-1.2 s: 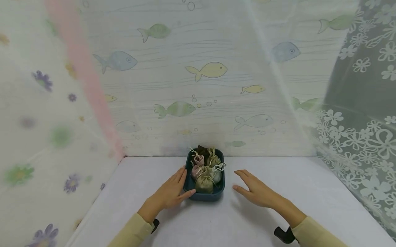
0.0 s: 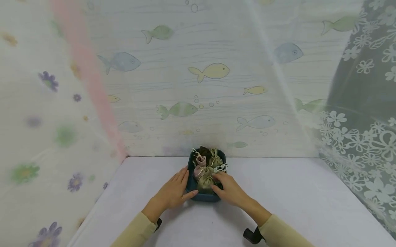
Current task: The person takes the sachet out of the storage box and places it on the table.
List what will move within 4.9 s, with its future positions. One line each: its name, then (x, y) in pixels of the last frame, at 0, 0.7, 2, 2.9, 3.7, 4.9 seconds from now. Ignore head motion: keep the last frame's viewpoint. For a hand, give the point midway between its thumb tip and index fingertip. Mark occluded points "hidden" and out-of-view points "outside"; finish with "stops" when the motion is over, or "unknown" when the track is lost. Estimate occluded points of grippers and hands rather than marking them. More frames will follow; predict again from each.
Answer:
khaki drawstring sachet: (205, 183) (204, 182) (205, 181) (216, 174) (230, 166) (255, 161)
right hand: (209, 181) (205, 184) (207, 182) (218, 170) (231, 163) (256, 157)

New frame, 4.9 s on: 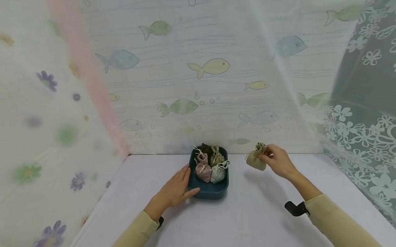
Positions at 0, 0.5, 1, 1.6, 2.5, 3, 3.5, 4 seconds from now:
khaki drawstring sachet: (257, 158) (264, 157) (266, 159) (269, 160) stops
right hand: (258, 154) (265, 154) (267, 156) (272, 158) (275, 161) (269, 165) (255, 165) (244, 166)

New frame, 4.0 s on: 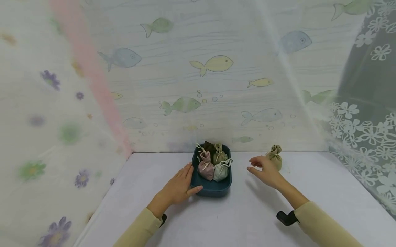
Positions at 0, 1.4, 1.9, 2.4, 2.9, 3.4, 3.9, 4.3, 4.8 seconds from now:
pale blue drawstring sachet: (221, 172) (221, 172) (221, 172) (219, 173) (218, 172) (219, 167) (223, 166) (229, 164) (239, 160)
right hand: (247, 165) (227, 164) (222, 165) (220, 167) (218, 165) (218, 161) (222, 160) (228, 157) (238, 154)

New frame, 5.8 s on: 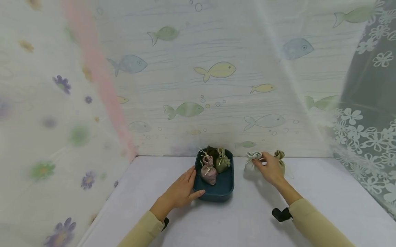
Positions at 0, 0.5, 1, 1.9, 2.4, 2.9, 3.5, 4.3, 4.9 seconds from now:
right hand: (252, 159) (253, 161) (254, 161) (257, 162) (260, 165) (254, 170) (234, 169) (217, 168) (210, 165)

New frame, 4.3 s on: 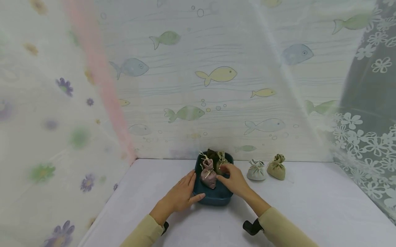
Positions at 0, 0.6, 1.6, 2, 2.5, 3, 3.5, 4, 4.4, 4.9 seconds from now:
pink drawstring sachet: (209, 176) (209, 176) (207, 177) (208, 177) (210, 174) (215, 176) (227, 179) (239, 181) (251, 181) (268, 182)
right hand: (217, 171) (211, 168) (206, 173) (207, 173) (210, 168) (215, 169) (228, 172) (240, 175) (252, 176) (268, 176)

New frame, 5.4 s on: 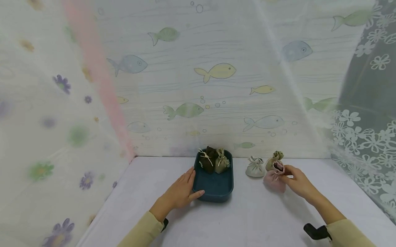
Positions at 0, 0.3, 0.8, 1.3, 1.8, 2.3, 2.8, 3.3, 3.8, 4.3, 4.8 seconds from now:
right hand: (276, 172) (277, 171) (278, 171) (284, 175) (282, 179) (268, 181) (247, 176) (233, 168) (225, 160) (222, 158) (220, 158)

